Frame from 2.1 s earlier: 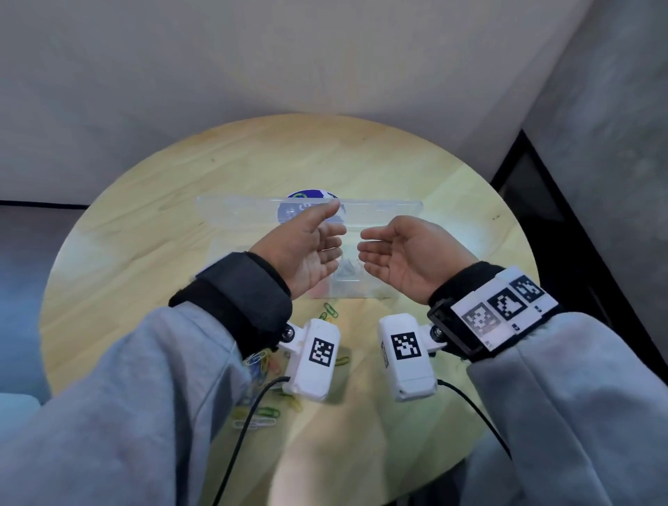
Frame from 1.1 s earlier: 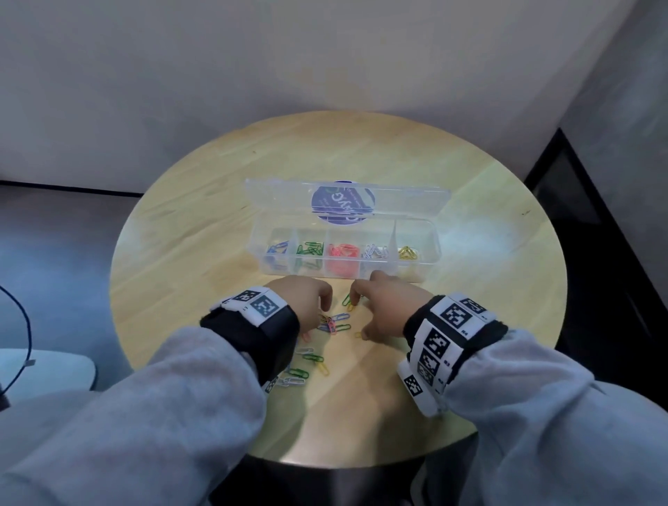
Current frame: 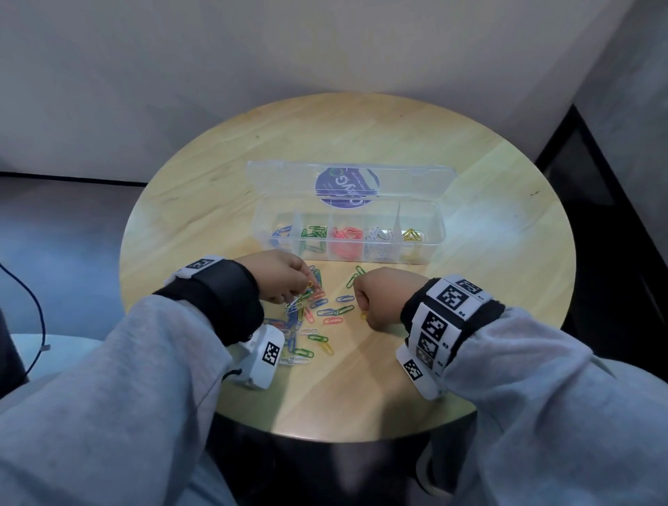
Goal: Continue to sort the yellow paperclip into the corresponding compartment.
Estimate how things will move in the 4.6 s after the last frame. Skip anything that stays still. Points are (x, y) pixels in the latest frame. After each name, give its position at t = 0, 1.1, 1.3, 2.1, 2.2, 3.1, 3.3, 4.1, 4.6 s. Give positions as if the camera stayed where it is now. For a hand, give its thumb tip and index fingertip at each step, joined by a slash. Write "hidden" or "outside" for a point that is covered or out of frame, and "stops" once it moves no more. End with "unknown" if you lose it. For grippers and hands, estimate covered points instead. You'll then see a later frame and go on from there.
left hand: (297, 286)/(316, 290) (287, 306)/(282, 300) (281, 299)/(277, 301) (292, 309)/(295, 301) (291, 307)/(297, 301) (248, 278)/(255, 285) (257, 283)/(263, 293) (253, 345)/(251, 338) (253, 335)/(242, 325)
right hand: (374, 307)/(366, 306) (382, 316)/(371, 312) (377, 306)/(359, 303) (342, 318)/(348, 316) (335, 335)/(345, 330) (342, 337)/(344, 339) (341, 315)/(344, 322) (278, 353)/(274, 350) (272, 354)/(275, 346)

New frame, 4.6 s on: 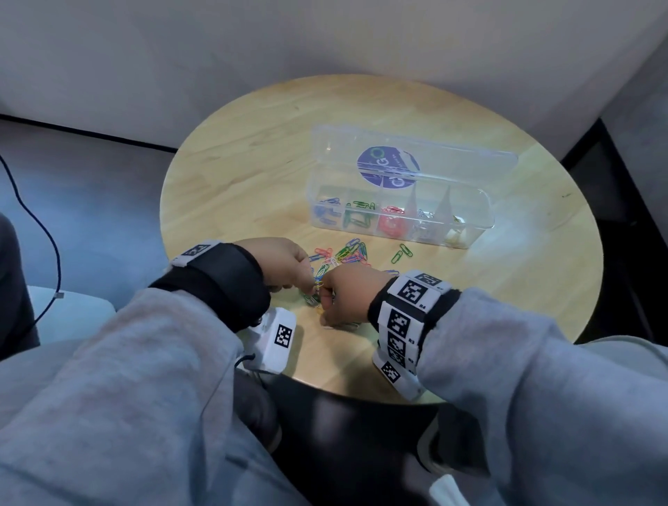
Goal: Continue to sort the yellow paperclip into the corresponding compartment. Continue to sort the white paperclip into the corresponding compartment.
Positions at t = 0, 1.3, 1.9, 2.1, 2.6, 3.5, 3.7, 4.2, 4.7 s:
bunch of yellow paperclips: hidden (286, 236) (295, 239) (299, 239) (303, 239) (387, 211) (436, 196) hidden hidden
bunch of yellow paperclips: hidden hidden hidden hidden (388, 274) (480, 218) (492, 209) (458, 223) (458, 223)
left hand: (309, 296)/(303, 284) (293, 218)/(305, 215) (308, 222)/(317, 221) (313, 223)/(322, 222) (316, 222)/(325, 222) (382, 163)/(408, 193) (439, 142)/(456, 179) (461, 129)/(468, 170) (342, 211)/(335, 223)
right hand: (324, 316)/(329, 309) (353, 256)/(349, 250) (355, 257)/(352, 256) (365, 256)/(368, 263) (382, 263)/(385, 263) (496, 187)/(472, 196) (518, 172)/(488, 186) (516, 171)/(488, 182) (438, 214)/(433, 216)

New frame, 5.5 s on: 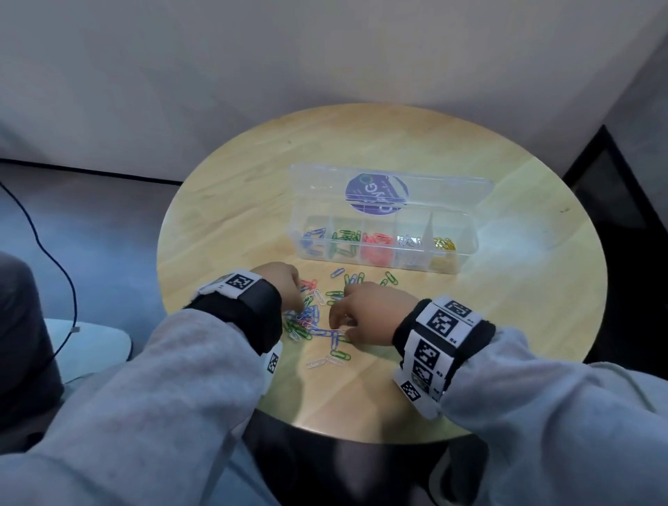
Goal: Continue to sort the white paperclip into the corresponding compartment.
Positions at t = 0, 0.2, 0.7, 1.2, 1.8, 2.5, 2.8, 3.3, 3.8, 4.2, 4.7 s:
bunch of white paperclips: hidden hidden (298, 284) hidden hidden (264, 285) (262, 284) hidden hidden hidden hidden
bunch of white paperclips: hidden hidden hidden hidden hidden (347, 312) (352, 313) (360, 315) (361, 288) (359, 298) (357, 311)
left hand: (300, 307)/(296, 298) (308, 303)/(303, 299) (309, 279)/(302, 276) (284, 309)/(289, 304) (286, 334)/(296, 335) (282, 268)/(278, 270) (276, 272)/(277, 272) (303, 319)/(299, 310) (304, 315)/(304, 313) (303, 322)/(296, 319) (286, 292)/(279, 290)
right hand: (342, 331)/(328, 325) (339, 328)/(338, 330) (360, 322)/(369, 317) (337, 332)/(342, 330) (327, 362)/(327, 362) (323, 327)/(328, 322) (311, 325)/(314, 322) (340, 309)/(343, 301) (345, 278)/(338, 279) (330, 297)/(315, 292) (334, 289)/(335, 288)

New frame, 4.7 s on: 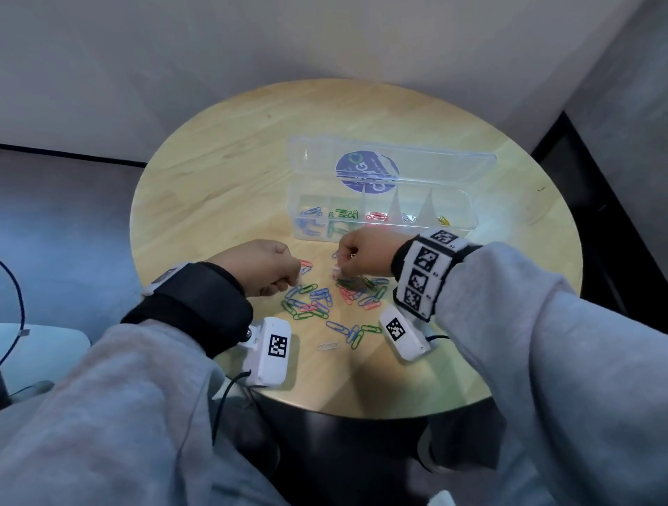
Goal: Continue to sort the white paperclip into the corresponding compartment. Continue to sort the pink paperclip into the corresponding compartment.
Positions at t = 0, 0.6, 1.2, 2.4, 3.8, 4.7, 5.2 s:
bunch of white paperclips: (363, 291) (362, 307) (341, 306) (412, 220) stops
left hand: (292, 275)/(289, 272) (274, 256)/(296, 253) (288, 223)/(304, 239) (444, 140)/(456, 167) (342, 297)/(346, 291) (344, 305)/(334, 301) (331, 291)/(340, 287)
right hand: (341, 269)/(344, 268) (340, 304)/(334, 307) (334, 327)/(334, 325) (455, 178)/(431, 179) (383, 308)/(380, 308) (391, 274)/(390, 278) (388, 273)/(389, 272)

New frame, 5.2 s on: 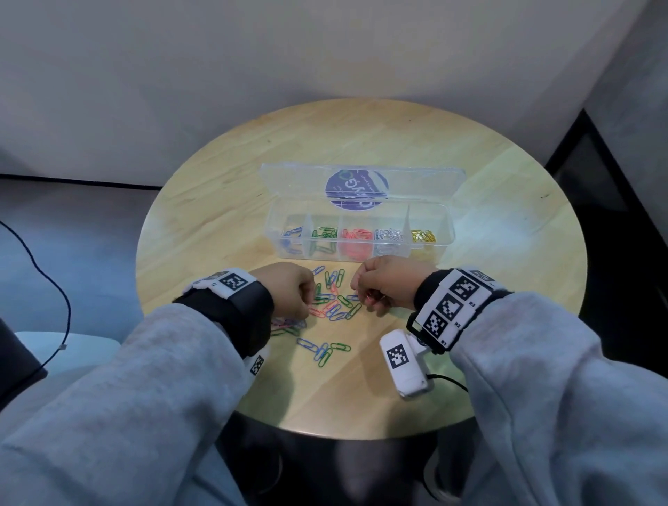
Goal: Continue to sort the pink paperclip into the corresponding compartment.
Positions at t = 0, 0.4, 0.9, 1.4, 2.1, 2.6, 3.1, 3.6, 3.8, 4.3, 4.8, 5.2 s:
bunch of pink paperclips: hidden (274, 272) hidden hidden hidden hidden (260, 266) (253, 272) (250, 275) (244, 281) hidden hidden
bunch of pink paperclips: (372, 298) hidden hidden hidden hidden (378, 276) (373, 287) hidden hidden hidden (344, 283) hidden
left hand: (302, 309)/(307, 305) (296, 265)/(293, 261) (305, 296)/(307, 300) (280, 278)/(305, 267) (327, 317)/(327, 310) (320, 304)/(315, 300) (274, 260)/(272, 249) (286, 326)/(288, 316) (292, 325)/(292, 318) (260, 268)/(252, 268) (276, 269)/(266, 273) (283, 280)/(280, 277)
right hand: (360, 291)/(358, 290) (343, 306)/(328, 289) (346, 311)/(345, 305) (351, 314)/(345, 311) (364, 275)/(369, 274) (371, 267)/(373, 267) (363, 274)/(348, 273) (322, 314)/(315, 306) (318, 318)/(305, 312) (327, 315)/(326, 312) (332, 272)/(320, 277) (309, 284)/(316, 280)

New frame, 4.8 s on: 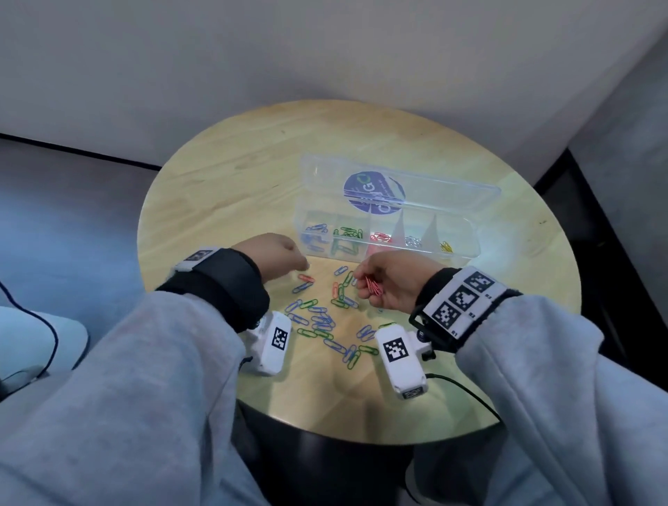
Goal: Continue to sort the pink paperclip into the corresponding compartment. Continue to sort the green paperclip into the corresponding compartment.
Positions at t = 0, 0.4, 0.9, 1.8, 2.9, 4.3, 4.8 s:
bunch of pink paperclips: (374, 286) hidden hidden (349, 287) (380, 240) stops
green paperclips: (390, 329) (390, 329) (390, 329) (390, 329) (390, 329) (393, 314) hidden
left hand: (306, 265)/(297, 269) (307, 276)/(307, 273) (313, 281)/(309, 282) (394, 264)/(378, 266) (307, 301)/(315, 292) (282, 322)/(293, 314) (288, 327)/(289, 324)
right hand: (365, 274)/(358, 277) (337, 284)/(345, 280) (337, 298)/(343, 296) (355, 299)/(336, 279) (395, 230)/(382, 221) (396, 316)/(396, 310) (384, 320)/(382, 320)

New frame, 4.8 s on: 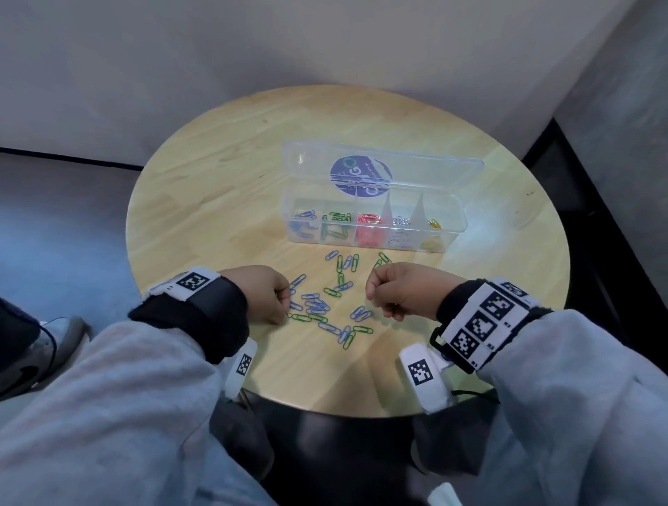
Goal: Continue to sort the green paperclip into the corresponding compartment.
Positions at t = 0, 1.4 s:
left hand: (282, 314)/(283, 311) (301, 312)/(311, 310)
right hand: (376, 300)/(373, 300) (345, 328)/(367, 325)

